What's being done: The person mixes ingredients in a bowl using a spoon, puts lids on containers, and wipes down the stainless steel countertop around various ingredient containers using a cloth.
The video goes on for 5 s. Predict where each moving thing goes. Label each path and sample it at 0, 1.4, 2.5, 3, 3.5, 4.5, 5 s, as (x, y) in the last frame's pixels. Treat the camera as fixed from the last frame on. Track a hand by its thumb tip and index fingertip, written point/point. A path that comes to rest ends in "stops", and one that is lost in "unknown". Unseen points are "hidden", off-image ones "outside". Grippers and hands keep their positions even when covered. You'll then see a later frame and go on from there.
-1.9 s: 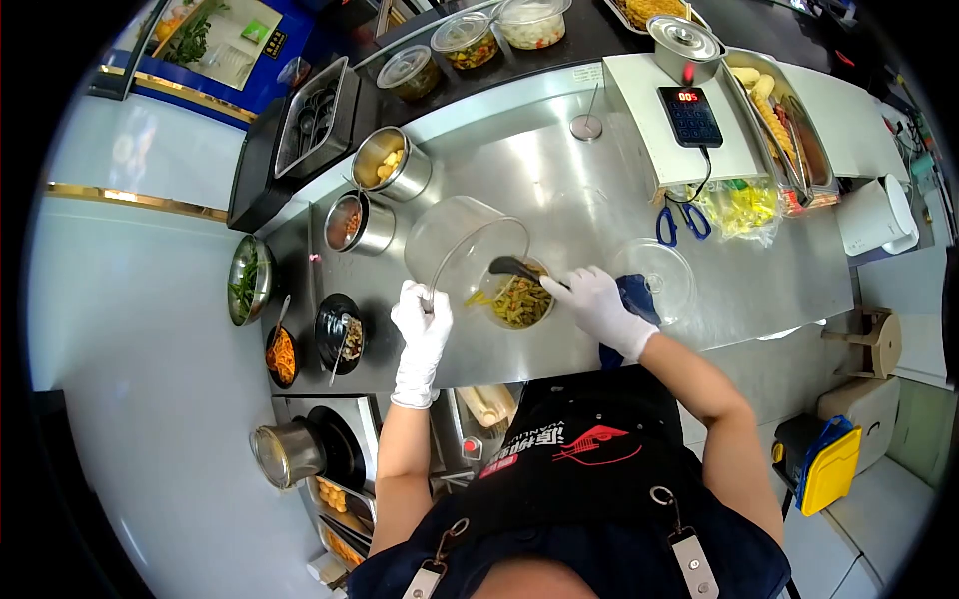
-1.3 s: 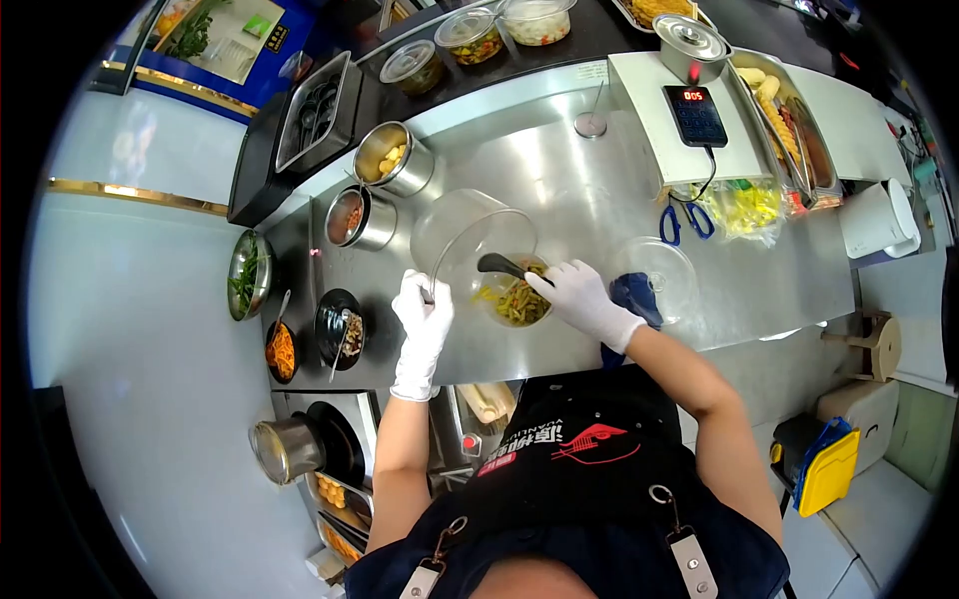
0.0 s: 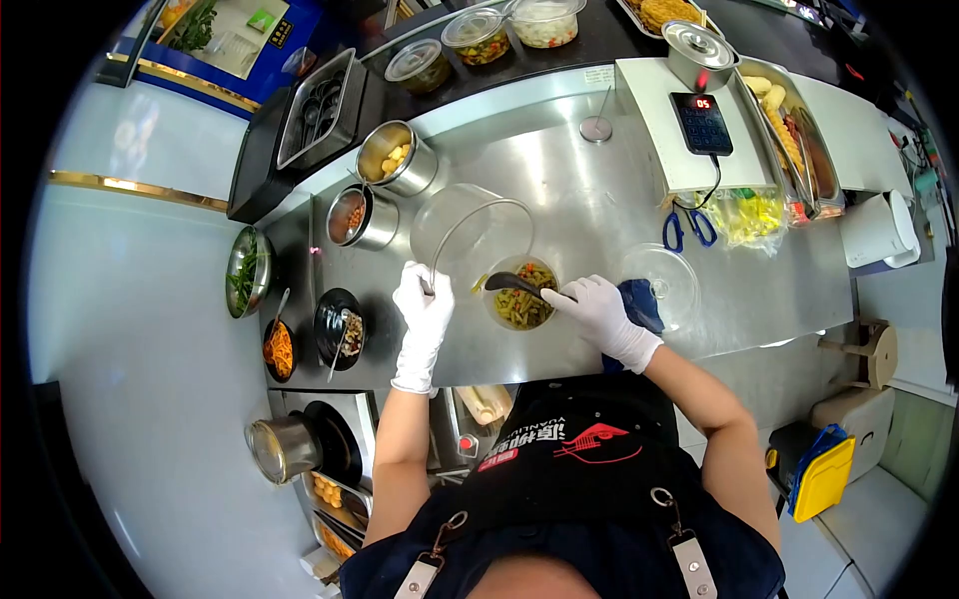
large clear plastic tub: (469, 241) (399, 279) (440, 208) (669, 228) (756, 286) stops
black plastic spoon: (514, 283) hidden (549, 304) (549, 304) (549, 304) (549, 304) (534, 307)
left hand: (435, 269)/(428, 280) (382, 305)/(374, 319) (400, 238)/(389, 243) (607, 218)/(599, 213) (726, 280)/(720, 274) (470, 309)/(473, 306) (488, 313)/(487, 309)
right hand: (573, 310)/(550, 294) (448, 303)/(449, 302) (476, 330)/(473, 302) (771, 344)/(761, 333) (771, 382)/(764, 373) (590, 328)/(587, 297) (561, 334)/(548, 316)

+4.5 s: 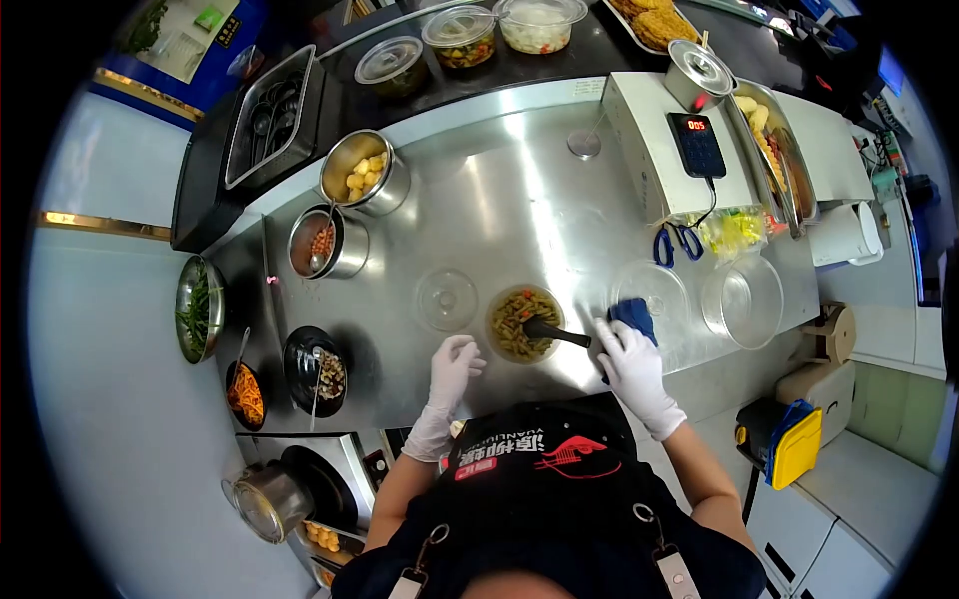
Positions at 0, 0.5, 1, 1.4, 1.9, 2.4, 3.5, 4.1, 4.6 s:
black plastic spoon: (551, 331) (544, 339) (543, 349) (527, 312) (539, 324) (541, 270) (590, 142) (516, 98) (463, 72)
small clear tub of pickled green beans: (524, 323) (524, 323) (524, 323) (524, 323) (525, 323) (505, 295) (432, 130) (488, 162) (488, 162)
left hand: (472, 346)/(471, 340) (491, 347)/(487, 342) (491, 348)/(487, 342) (491, 348)/(487, 342) (492, 339)/(486, 320) (462, 314)/(456, 281) (394, 155)/(388, 134) (424, 139)/(424, 122) (377, 79)/(376, 78)
right hand: (605, 358)/(602, 329) (582, 370)/(570, 353) (574, 379)/(567, 362) (559, 349)/(554, 335) (571, 362)/(565, 344) (582, 303)/(577, 290) (620, 165)/(610, 165) (543, 104)/(536, 102) (478, 72)/(475, 67)

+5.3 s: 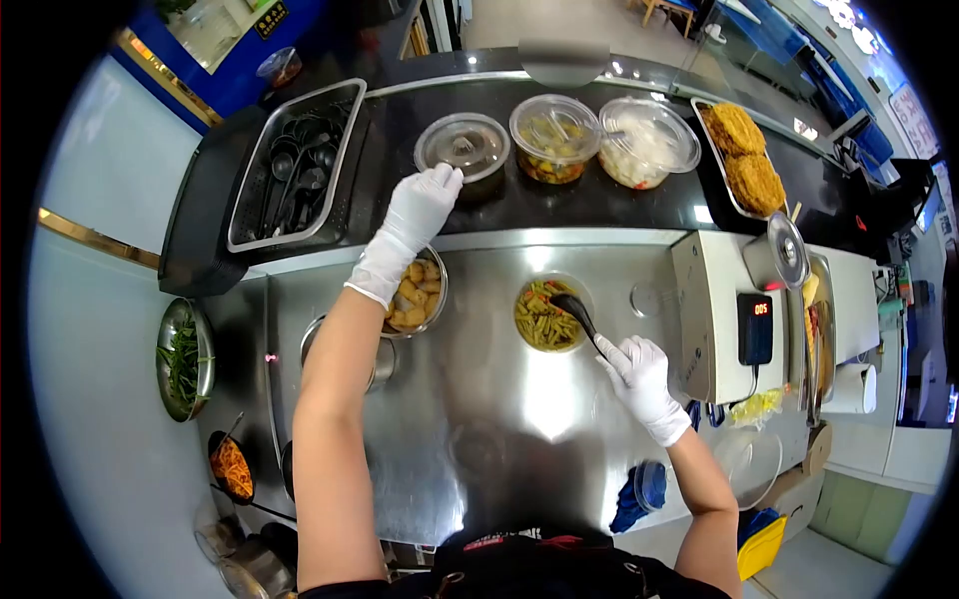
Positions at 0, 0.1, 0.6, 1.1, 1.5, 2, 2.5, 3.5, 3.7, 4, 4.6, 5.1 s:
black plastic spoon: (577, 313) (577, 319) (565, 328) (568, 332) (568, 332) (568, 332) (573, 316) hidden hidden hidden hidden hidden
small clear tub of pickled green beans: (550, 313) (550, 313) (550, 313) (550, 313) (550, 313) (552, 313) (556, 293) (466, 171) stops
small clear plastic lid: (478, 452) (478, 452) (478, 452) (487, 449) (557, 322) (553, 310) (558, 289) (467, 159) stops
large clear plastic lid: (659, 482) (659, 482) (659, 482) (659, 482) (659, 482) (659, 482) (659, 482) (659, 482) (659, 482) (659, 482) (659, 482) (680, 474)
lidded clear tub of dark pickles: (465, 156) (464, 155) (433, 105) stops
left hand: (452, 188)/(455, 176) (462, 192)/(466, 169) (436, 424)/(434, 418) (449, 451)/(449, 447) (517, 348)/(517, 344) (515, 323)/(515, 315) (507, 299)/(509, 283) (417, 149)/(422, 145) (410, 141)/(418, 146) (391, 192)/(394, 182) (537, 464)/(545, 456) (632, 466)/(630, 458)
right hand: (603, 360)/(600, 336) (603, 364)/(597, 342) (588, 386)/(586, 355) (512, 443)/(515, 435) (592, 307)/(595, 307) (588, 299)/(597, 299) (597, 285)/(605, 285) (498, 162)/(506, 170) (501, 159)/(503, 172) (590, 356)/(591, 358) (632, 500)/(655, 470) (689, 504)/(700, 494)

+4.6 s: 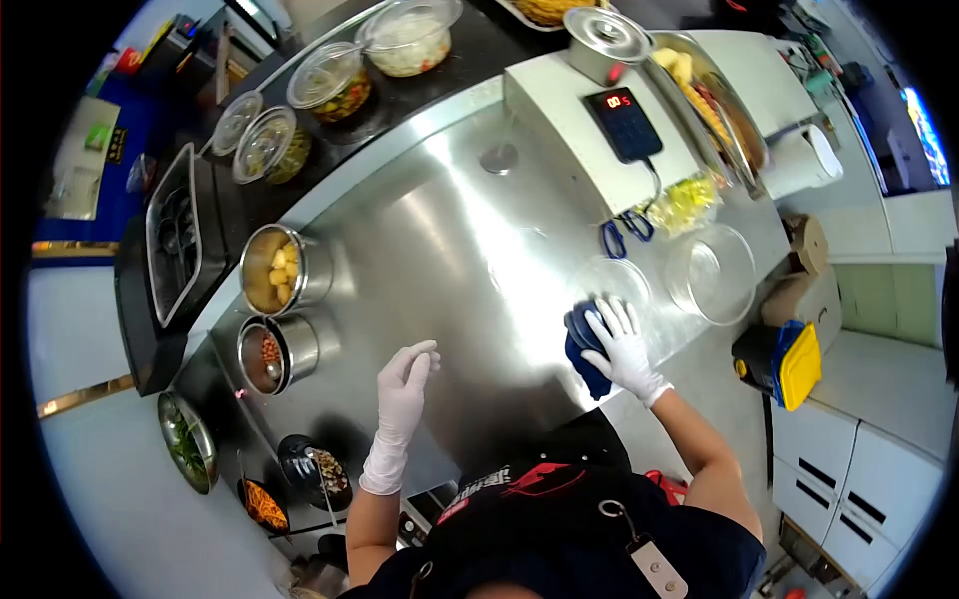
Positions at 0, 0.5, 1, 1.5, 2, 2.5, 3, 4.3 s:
large clear plastic tub: (710, 274) (710, 274) (710, 274) (710, 274) (709, 273) (432, 341) (365, 396) (303, 498)
large clear plastic lid: (611, 299) (622, 308) (739, 309) (760, 281) (734, 274) (484, 348) (374, 423) (280, 524)
blue cloth: (587, 349) (587, 349) (587, 349) (587, 349) (587, 349) (585, 330) (723, 259) (505, 221)
left hand: (427, 355)/(435, 345) (563, 321)/(561, 315) (664, 342)/(665, 338) (710, 321)/(720, 308) (688, 271)/(683, 246) (416, 408)/(369, 370) (344, 461)/(315, 424) (302, 551)/(280, 529)
right hand: (585, 358)/(590, 315) (660, 339)/(669, 324) (723, 345)/(714, 342) (732, 348)/(724, 345) (744, 291)/(745, 284) (599, 356)/(596, 340) (713, 277)/(720, 254) (477, 262)/(488, 223)

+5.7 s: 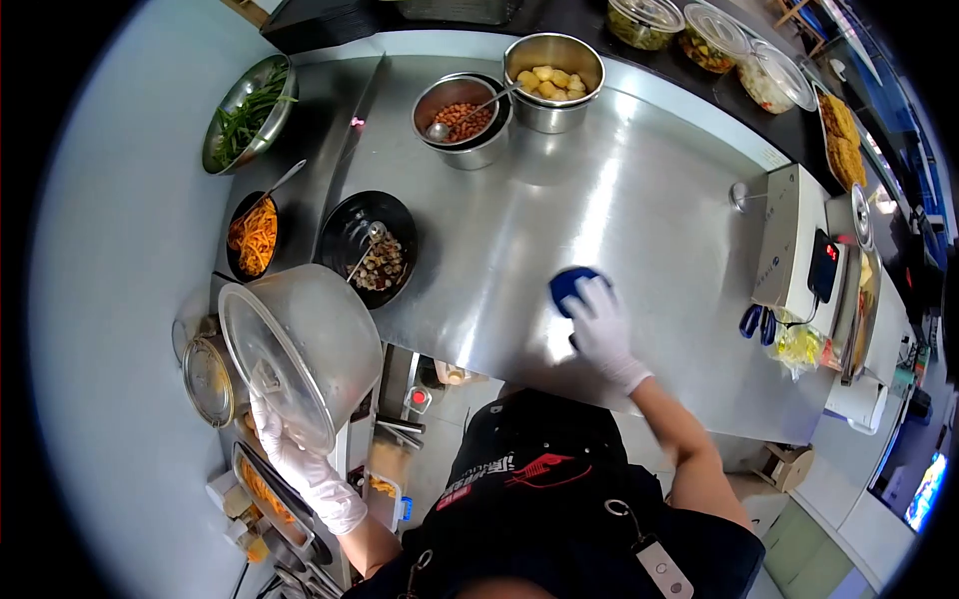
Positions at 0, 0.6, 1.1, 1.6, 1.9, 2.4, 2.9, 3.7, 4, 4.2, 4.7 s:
large clear plastic tub: (307, 349) (346, 298) (435, 253) (647, 281) (723, 345) (749, 361) (760, 382) stops
large clear plastic lid: (273, 370) (306, 307) (405, 247) (658, 283) (730, 345) (757, 365) (768, 386) stops
blue cloth: (575, 291) (451, 308) (620, 298) (661, 325) (718, 311) (685, 408) (677, 344) stops
steel pot of peanuts with ladle: (457, 115) (457, 115) (457, 115) (457, 115) (457, 115) (457, 115) (457, 115) (482, 168) (513, 188) (497, 168) (504, 150)
steel pot of chopped greens: (475, 151) (475, 151) (475, 151) (475, 151) (475, 151) (475, 151) (475, 151) (521, 144) (554, 201) stops
left hand: (273, 415)/(255, 378) (294, 361)/(280, 321) (376, 309)/(368, 261) (605, 305)/(595, 263) (694, 351)/(699, 306) (736, 356)/(745, 331) (581, 203)/(582, 208) (440, 161)/(432, 159) (472, 176)/(477, 153) (460, 165)/(462, 139) (446, 158)/(452, 126)
right hand: (575, 329)/(569, 303) (467, 345)/(458, 309) (598, 346)/(618, 314) (699, 332)/(691, 306) (751, 336)/(746, 305) (703, 409)/(695, 390) (712, 336)/(717, 324) (517, 203)/(514, 187) (581, 240)/(579, 219) (595, 247)/(592, 228) (578, 223)/(591, 189)

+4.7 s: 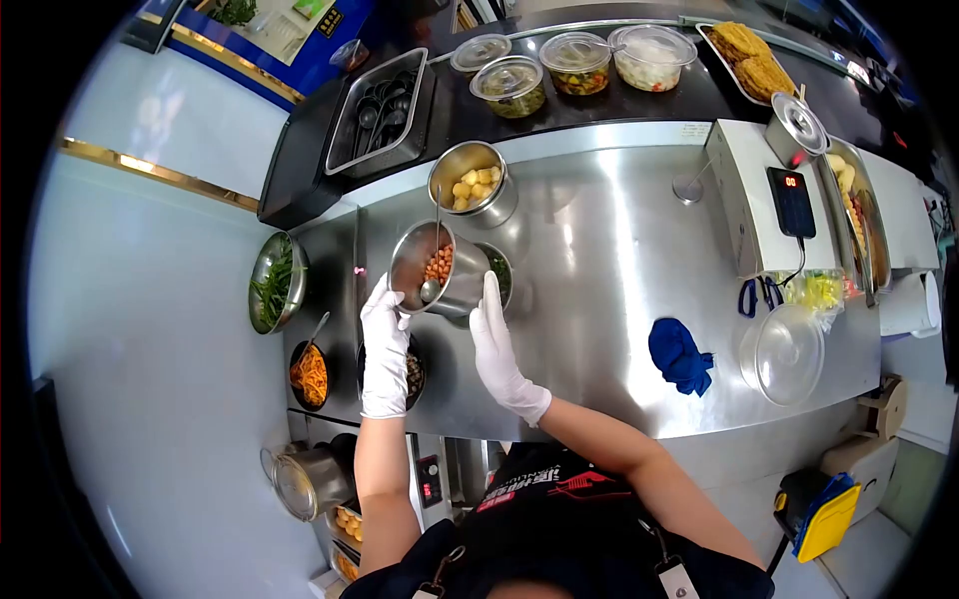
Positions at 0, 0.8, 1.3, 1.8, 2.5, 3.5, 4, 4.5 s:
blue cloth: (680, 355) (680, 355) (692, 358) (616, 305) (658, 267) (653, 293) (653, 232) (660, 230)
steel pot of peanuts with ladle: (436, 270) (426, 258) (418, 274) (525, 255) (602, 320) (540, 246) (545, 188) (544, 179)
left hand: (397, 293)/(396, 268) (388, 283)/(387, 259) (381, 294)/(376, 262) (493, 278)/(491, 238) (576, 309)/(579, 259) (502, 262)/(514, 220) (533, 223)/(537, 177) (515, 218)/(510, 179)
right hand: (479, 308)/(494, 274) (520, 263)/(474, 278) (638, 351)/(639, 321) (645, 315)/(651, 282) (652, 293)/(622, 275) (680, 284)/(676, 281) (653, 294)/(682, 248) (721, 177)/(670, 154)

